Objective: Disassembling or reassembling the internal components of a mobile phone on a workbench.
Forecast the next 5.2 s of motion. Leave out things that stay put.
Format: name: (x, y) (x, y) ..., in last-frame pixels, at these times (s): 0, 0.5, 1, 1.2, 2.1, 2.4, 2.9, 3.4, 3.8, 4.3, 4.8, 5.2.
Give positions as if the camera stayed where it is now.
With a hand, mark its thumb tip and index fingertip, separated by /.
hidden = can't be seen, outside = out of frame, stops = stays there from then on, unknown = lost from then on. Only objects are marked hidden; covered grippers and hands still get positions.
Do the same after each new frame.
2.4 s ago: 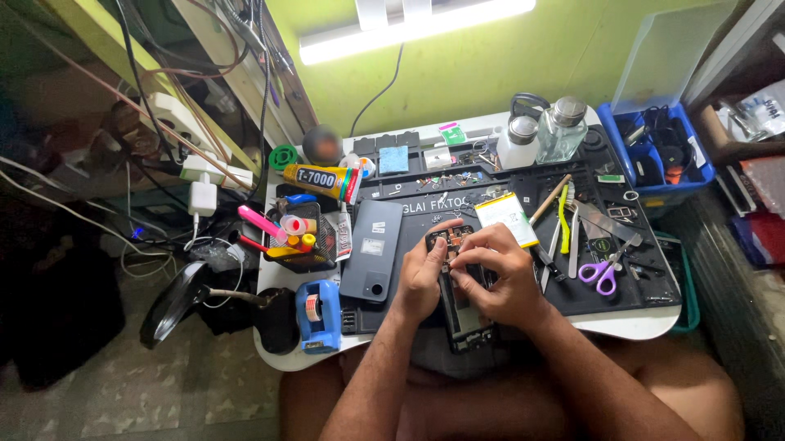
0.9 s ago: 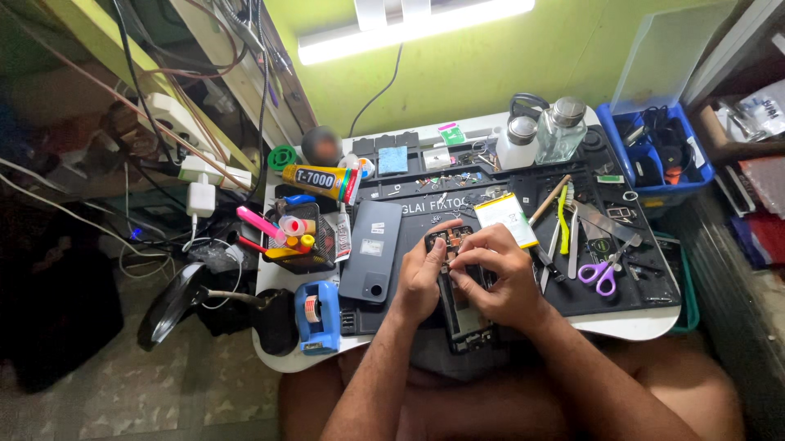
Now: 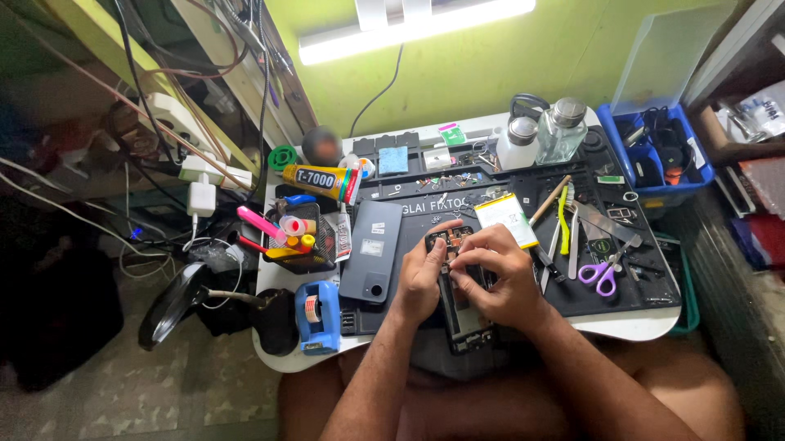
left hand: (440, 239)/(461, 217) (441, 238)/(462, 217) (441, 239)/(462, 217) (440, 238)/(461, 217) (440, 239)/(462, 218) (441, 240)/(462, 218) (439, 238)/(463, 217) (433, 236)/(462, 216) (455, 252)/(457, 216) (461, 265)/(457, 219) (459, 265)/(457, 220) (463, 274)/(465, 226)

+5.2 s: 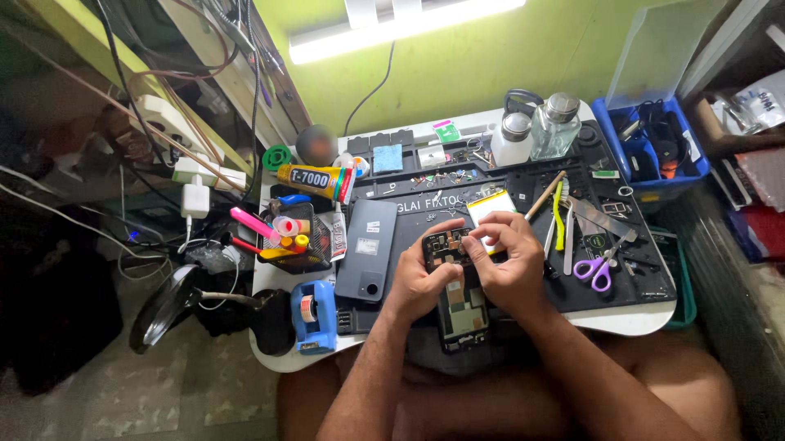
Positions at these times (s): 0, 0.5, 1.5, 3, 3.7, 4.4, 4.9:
right hand: (465, 239)/(471, 236) (469, 236)/(474, 240) (469, 239)/(477, 244) (468, 238)/(475, 240) (470, 243)/(477, 245) (514, 235)/(512, 205) (529, 223)/(529, 207)

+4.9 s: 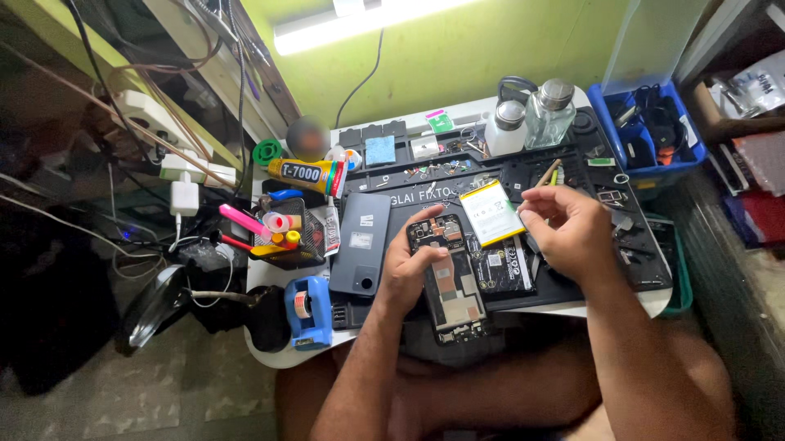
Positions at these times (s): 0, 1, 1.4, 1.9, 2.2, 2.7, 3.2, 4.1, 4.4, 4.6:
opened black phone chassis: (448, 278) (447, 277) (430, 271) (424, 269) (429, 272) (435, 274) (442, 278) stops
white phone battery with yellow edges: (492, 213) (482, 222) stops
silver metal tweezers: (564, 231) (564, 231) (564, 231) (564, 231) (565, 215) hidden hidden (491, 248) stops
left hand: (445, 254)/(442, 208) (442, 252)/(436, 205) (417, 246)/(412, 210) (404, 240)/(403, 210) (412, 244)/(408, 209) (423, 245)/(419, 206) (437, 251)/(435, 210) (445, 252)/(442, 214) stops
right hand: (524, 213)/(524, 197) (508, 230)/(532, 207) (488, 237)/(493, 225) (570, 211)/(573, 208) (550, 219)/(568, 199) (556, 217)/(561, 203) (551, 191)/(553, 177) (471, 236)/(467, 231) stops

